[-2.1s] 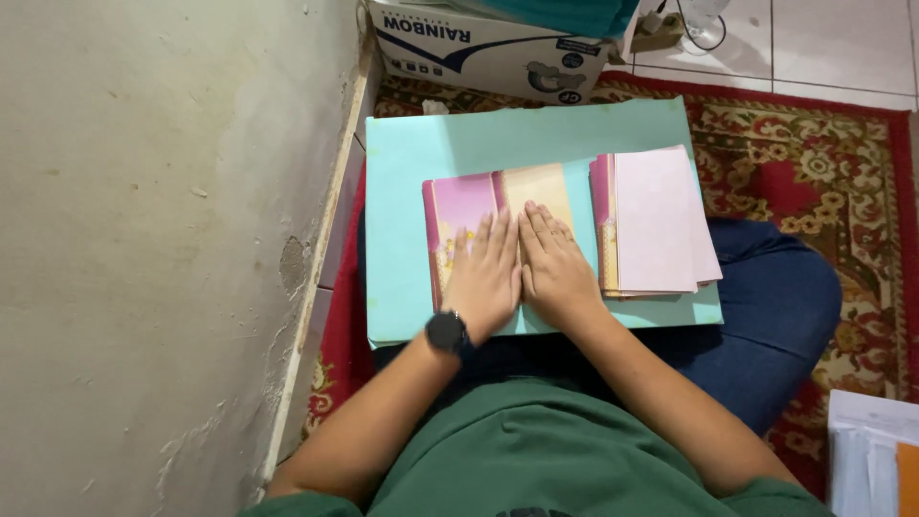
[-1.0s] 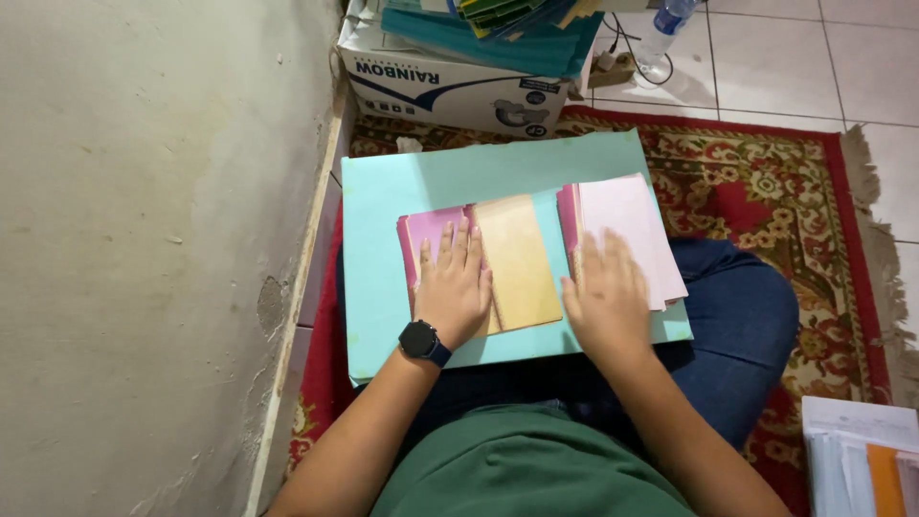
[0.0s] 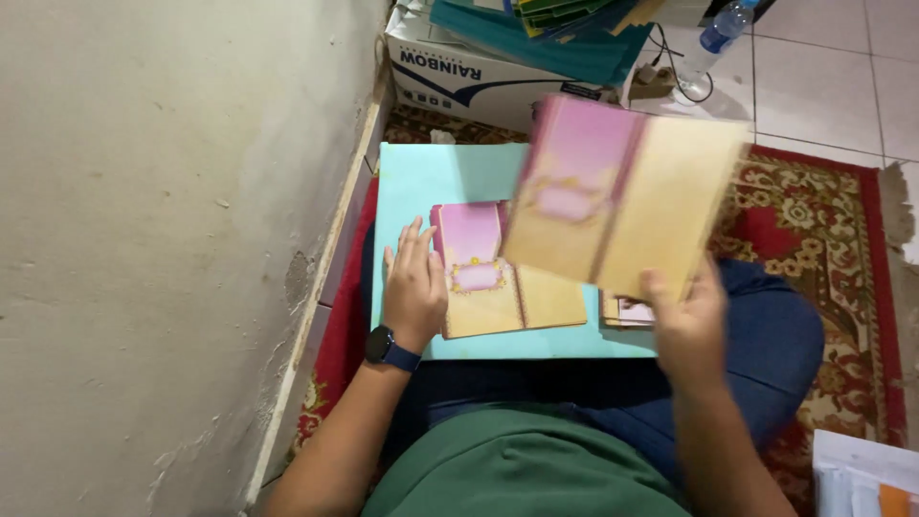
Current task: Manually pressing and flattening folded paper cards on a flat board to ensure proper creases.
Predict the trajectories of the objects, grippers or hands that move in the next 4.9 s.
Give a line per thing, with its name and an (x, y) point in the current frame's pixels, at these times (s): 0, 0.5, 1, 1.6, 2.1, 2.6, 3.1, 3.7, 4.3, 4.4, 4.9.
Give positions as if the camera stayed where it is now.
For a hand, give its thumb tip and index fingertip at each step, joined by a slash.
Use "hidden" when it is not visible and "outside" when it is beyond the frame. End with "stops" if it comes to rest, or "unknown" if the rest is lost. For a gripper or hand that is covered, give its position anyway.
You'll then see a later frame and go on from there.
pink and gold folded card: (626, 198) (513, 263) stops
left hand: (434, 256)/(437, 228) (481, 278)/(453, 236) (491, 291)/(461, 242) (492, 297)/(472, 246) (494, 296)/(472, 247) (496, 244)/(498, 206) (495, 245)/(494, 208) (501, 238)/(505, 199) (499, 241)/(501, 205) (505, 247)/(503, 209) (525, 256)/(522, 210)
right hand: (656, 275)/(674, 247) (570, 302)/(590, 245) (571, 310)/(587, 256) (522, 313)/(514, 279) (506, 271)/(501, 227) (518, 281)/(503, 236) (525, 290)/(523, 247) (517, 308)/(518, 260) (524, 269)/(530, 230) (528, 275)/(536, 235) (531, 273)/(544, 229)

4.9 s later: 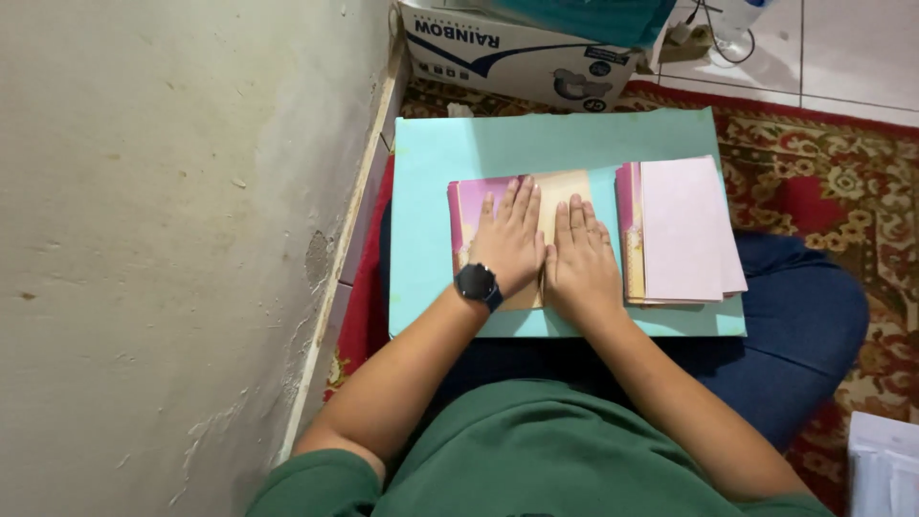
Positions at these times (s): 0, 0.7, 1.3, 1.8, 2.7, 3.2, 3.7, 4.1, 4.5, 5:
pink and gold folded card: (676, 230) (676, 230) (676, 230) (676, 230) (675, 237) (683, 202) (536, 240) (530, 243) (524, 250) (522, 250)
left hand: (540, 235)/(538, 188) (542, 251)/(535, 205) (533, 226)/(529, 183) (530, 266)/(524, 221) (533, 266)/(529, 222) (518, 263)/(518, 223) (469, 244)/(450, 212) (487, 256)/(460, 217) (492, 261)/(461, 218) (498, 265)/(462, 220)
right hand: (547, 251)/(560, 206) (544, 252)/(557, 209) (548, 253)/(559, 210) (562, 258)/(571, 221) (670, 278)/(688, 243) (755, 263)/(741, 237) (595, 269)/(606, 229) (588, 276)/(595, 228) (590, 285)/(588, 237) (572, 288)/(581, 250)

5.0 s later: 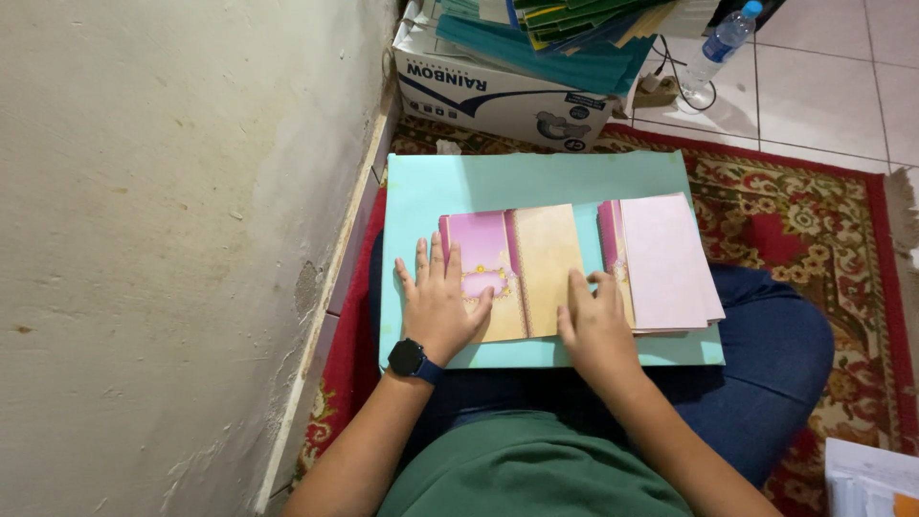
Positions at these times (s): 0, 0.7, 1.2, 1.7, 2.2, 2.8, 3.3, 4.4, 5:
pink and gold folded card: (659, 263) (659, 263) (659, 263) (659, 263) (659, 263) (659, 263) (655, 263) (640, 193) (524, 269)
left hand: (492, 289)/(456, 244) (505, 284)/(490, 248) (511, 245)/(508, 208) (510, 246)/(505, 205) (534, 306)/(530, 262) (531, 284)/(524, 242) (574, 385)/(575, 348) (478, 276)/(483, 265) (473, 277)/(459, 246)
right hand: (564, 312)/(572, 274) (538, 278)/(534, 252) (528, 298)/(526, 261) (526, 252)/(522, 217) (540, 269)/(540, 225) (541, 269)/(542, 223) (622, 301)/(666, 260) (684, 263)/(692, 238) (584, 298)/(597, 255)

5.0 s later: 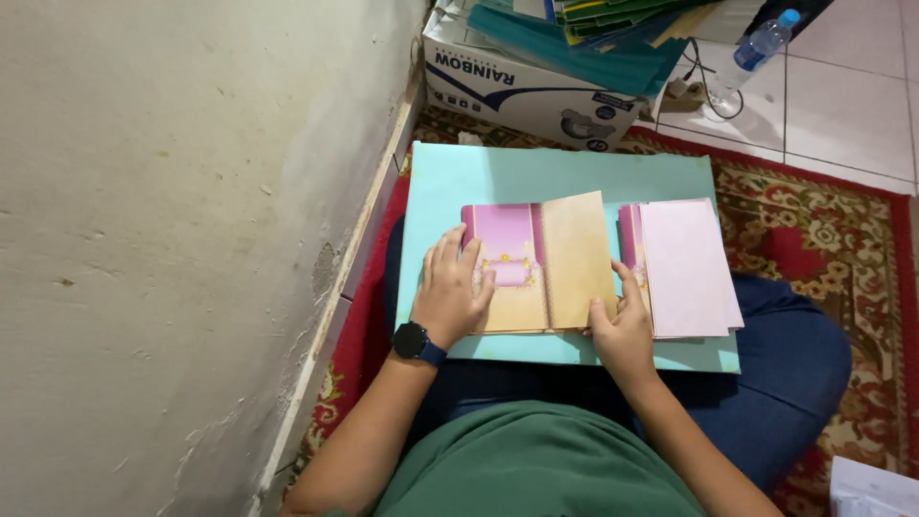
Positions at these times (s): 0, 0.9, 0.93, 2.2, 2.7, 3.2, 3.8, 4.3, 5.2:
left hand: (490, 271)/(477, 240) (505, 284)/(484, 241) (506, 284)/(484, 241) (519, 284)/(523, 260) (522, 261)/(529, 228) (530, 269)/(524, 232) (529, 286)/(525, 241) (535, 241)/(531, 203) (550, 242)/(538, 199)
right hand: (599, 301)/(615, 258) (592, 309)/(607, 255) (593, 310)/(608, 256) (537, 254)/(530, 214) (550, 291)/(553, 251) (548, 292)/(552, 252) (538, 256)/(539, 218) (551, 290)/(558, 247) (553, 291)/(562, 247)

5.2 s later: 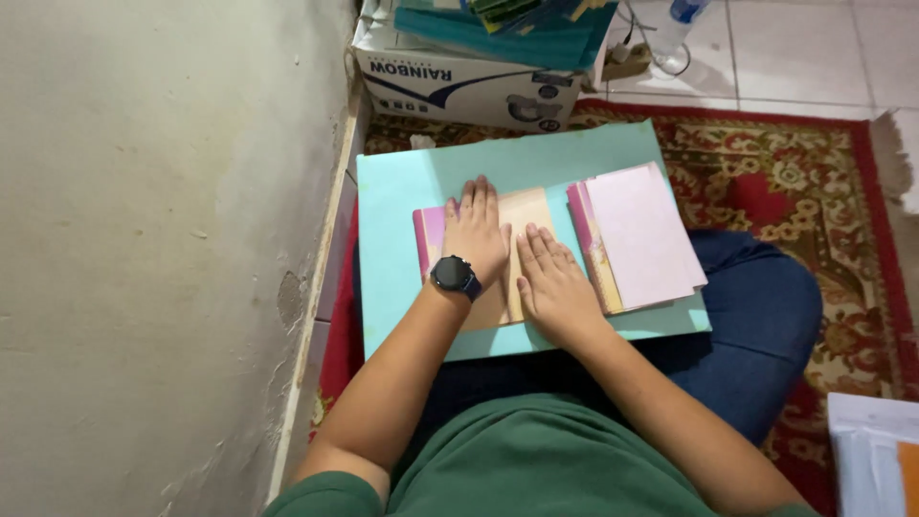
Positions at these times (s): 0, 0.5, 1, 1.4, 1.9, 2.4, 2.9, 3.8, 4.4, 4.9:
pink and gold folded card: (635, 237) (635, 237) (636, 242) (644, 239) (513, 247) (494, 259) stops
left hand: (509, 230)/(490, 189) (505, 278)/(493, 232) (505, 282)/(495, 237) (505, 280)/(490, 235) (422, 256)/(416, 227) (469, 281)/(436, 241) stops
right hand: (518, 278)/(519, 233) (550, 278)/(545, 235) (610, 282)/(658, 229) (718, 253)/(719, 241) (576, 273)/(573, 252) (549, 287)/(568, 231) (553, 290)/(567, 235) (556, 289)/(564, 232) (557, 291)/(565, 240) (510, 298)/(504, 259)

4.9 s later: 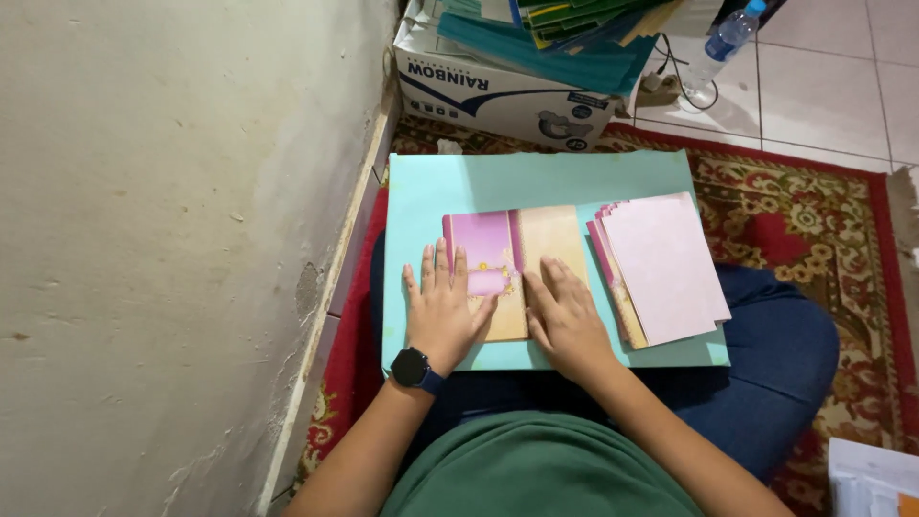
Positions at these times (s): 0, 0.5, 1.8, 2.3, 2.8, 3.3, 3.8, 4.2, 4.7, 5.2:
pink and gold folded card: (659, 269) (659, 269) (659, 269) (659, 269) (659, 269) (659, 269) (659, 269) (659, 269) (655, 264) (639, 211)
left hand: (495, 296)/(461, 251) (518, 295)/(515, 255) (513, 296)/(510, 255) (518, 249)/(508, 212) (517, 294)/(510, 252) (519, 285)/(512, 244) (522, 271)/(515, 230) (522, 291)/(517, 247) (522, 289)/(518, 247) (462, 272)/(470, 247)
right hand: (529, 314)/(526, 274) (526, 285)/(520, 247) (520, 263)/(516, 224) (525, 302)/(528, 260) (525, 280)/(522, 238) (526, 278)/(524, 240) (531, 299)/(530, 257) (588, 305)/(587, 281) (637, 310)/(668, 276) (731, 259)/(714, 243)

